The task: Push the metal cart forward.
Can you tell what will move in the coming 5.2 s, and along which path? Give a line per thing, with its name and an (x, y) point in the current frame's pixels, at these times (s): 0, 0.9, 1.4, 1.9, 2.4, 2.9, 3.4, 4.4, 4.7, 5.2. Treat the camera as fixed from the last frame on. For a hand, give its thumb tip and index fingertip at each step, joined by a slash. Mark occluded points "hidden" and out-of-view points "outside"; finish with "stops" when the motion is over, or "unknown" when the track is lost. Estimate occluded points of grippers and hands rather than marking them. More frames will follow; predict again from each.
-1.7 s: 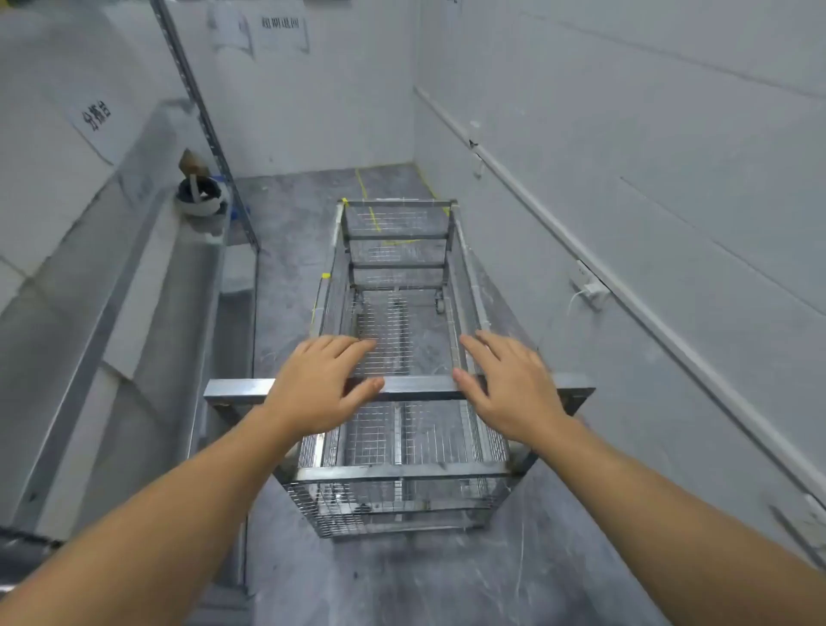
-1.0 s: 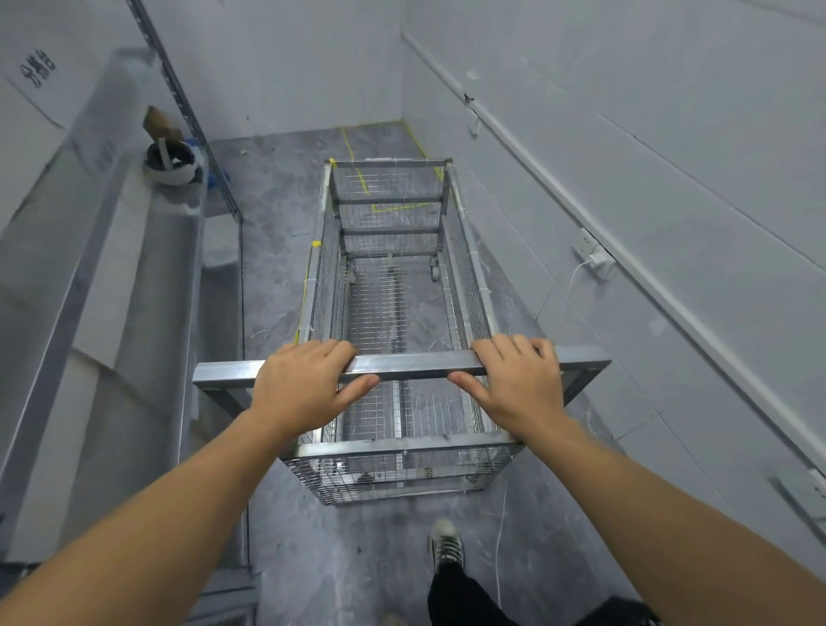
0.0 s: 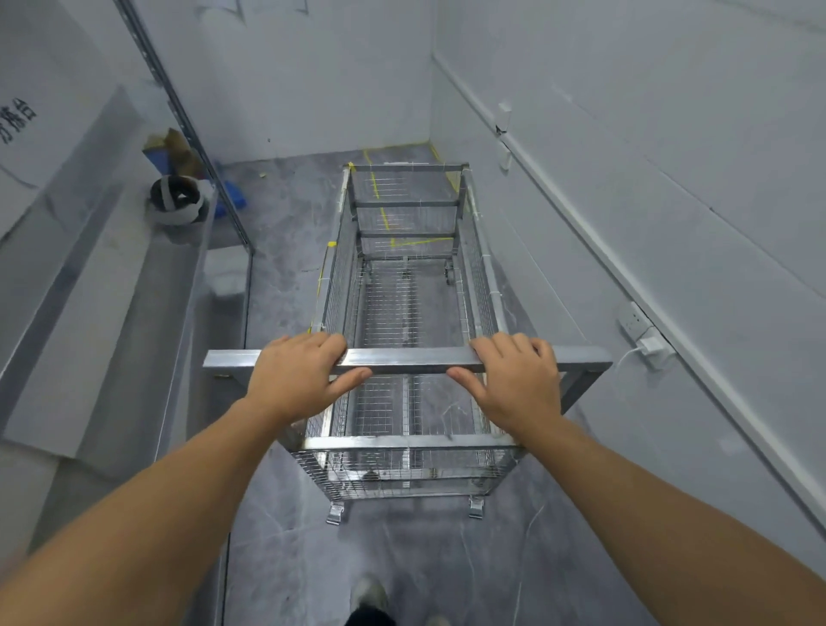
metal wire cage cart: (407, 329) (385, 163) (397, 116) (395, 83) (399, 59) (408, 50) (408, 45) (391, 34) stops
left hand: (367, 369)/(330, 365) (363, 182)/(340, 183) (372, 130)/(353, 132) (380, 94)/(364, 96) (386, 72)/(372, 69) (389, 61)/(376, 62) (392, 54)/(378, 57) (383, 41)/(370, 45) stops
right hand: (453, 362)/(482, 353) (415, 184)/(436, 187) (416, 134)/(434, 137) (419, 96)/(435, 103) (421, 70)/(436, 77) (422, 62)/(436, 68) (423, 54)/(436, 62) (412, 42)/(425, 50) stops

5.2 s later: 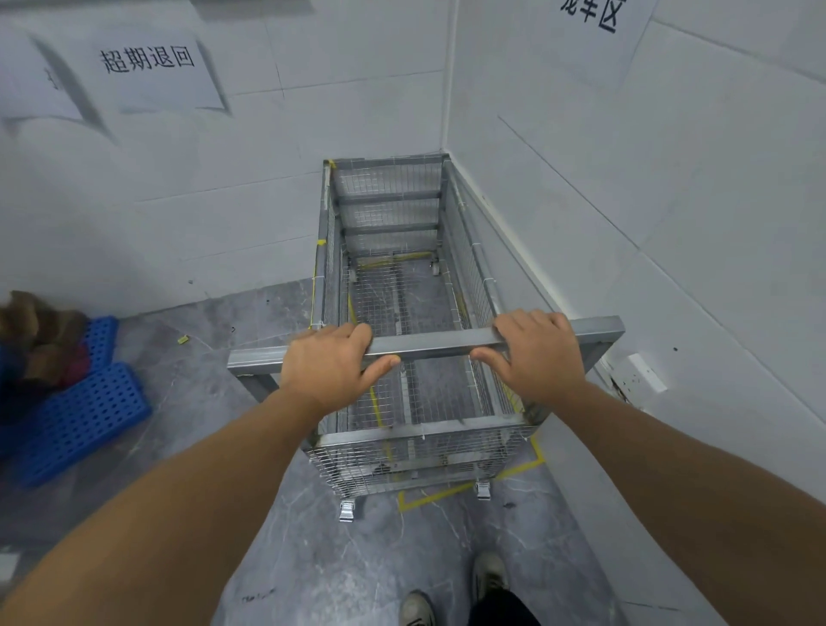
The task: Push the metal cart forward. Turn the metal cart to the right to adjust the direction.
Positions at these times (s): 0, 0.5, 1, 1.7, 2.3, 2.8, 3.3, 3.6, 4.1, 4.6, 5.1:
metal wire cage cart: (404, 320) (411, 318) (421, 320) (425, 317) (376, 332) (338, 333) (355, 325) (358, 322) (357, 320) (357, 321) (303, 319)
left hand: (396, 353)/(357, 354) (400, 352)/(359, 353) (397, 352)/(360, 353) (397, 354)/(358, 355) (322, 368)/(304, 355) (294, 362)/(289, 354) (293, 364)/(285, 355) (293, 363)/(285, 354) (291, 362)/(288, 350) (293, 361)/(288, 352) (280, 365)/(302, 344)
right hand: (475, 346)/(505, 337) (478, 344)/(507, 336) (476, 343)/(505, 337) (476, 344)/(505, 337) (396, 357)/(425, 339) (325, 358)/(352, 346) stops

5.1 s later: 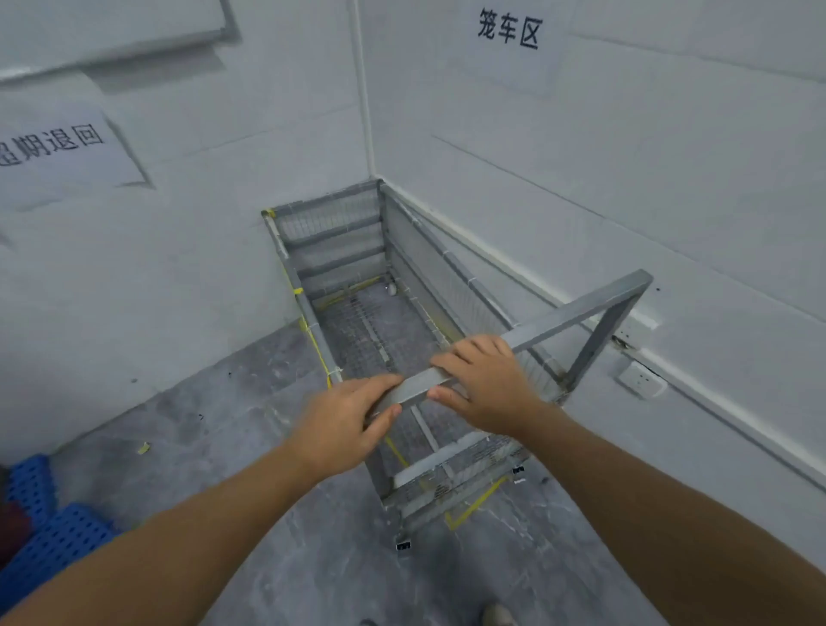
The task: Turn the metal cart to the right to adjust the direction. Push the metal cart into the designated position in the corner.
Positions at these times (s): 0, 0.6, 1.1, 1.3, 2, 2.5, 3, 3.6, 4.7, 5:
metal wire cage cart: (394, 355) (407, 351) (389, 338) (385, 330) (398, 334) (414, 324) (421, 310) (419, 311) (441, 328) (443, 327)
left hand: (400, 405)/(404, 379) (395, 397)/(409, 379) (396, 395)/(418, 370) (393, 393)/(418, 370) (422, 383)/(442, 359) (484, 355)/(498, 334) (524, 320)/(530, 301) (528, 323)/(535, 301) (554, 311)/(538, 299) (549, 308)/(536, 301)
right hand: (429, 383)/(438, 362) (463, 360)/(514, 341) (468, 339)/(526, 336) (475, 337)/(532, 338) (496, 329)/(553, 326) (537, 300)/(585, 293) (564, 270)/(610, 262) (563, 271)/(600, 259) (579, 292)/(574, 273) (605, 273)/(605, 256)

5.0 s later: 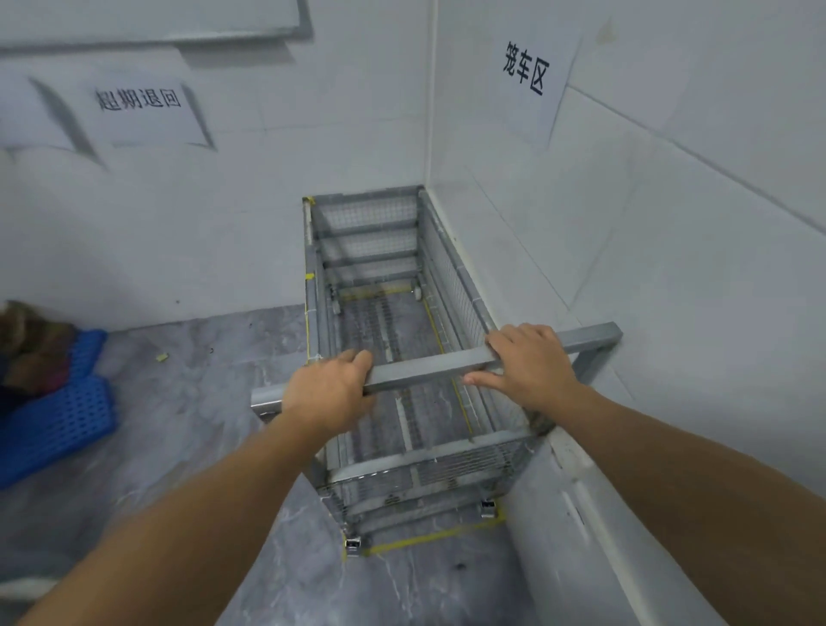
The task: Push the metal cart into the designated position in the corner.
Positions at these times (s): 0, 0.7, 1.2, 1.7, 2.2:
left hand: (376, 386)/(363, 373) (375, 375)/(362, 366) (369, 383)/(363, 364) (368, 386)/(354, 335) (299, 475)/(258, 372)
right hand: (465, 374)/(496, 355) (463, 364)/(494, 343) (462, 369)/(483, 340) (459, 363)/(469, 343) (446, 461)/(480, 372)

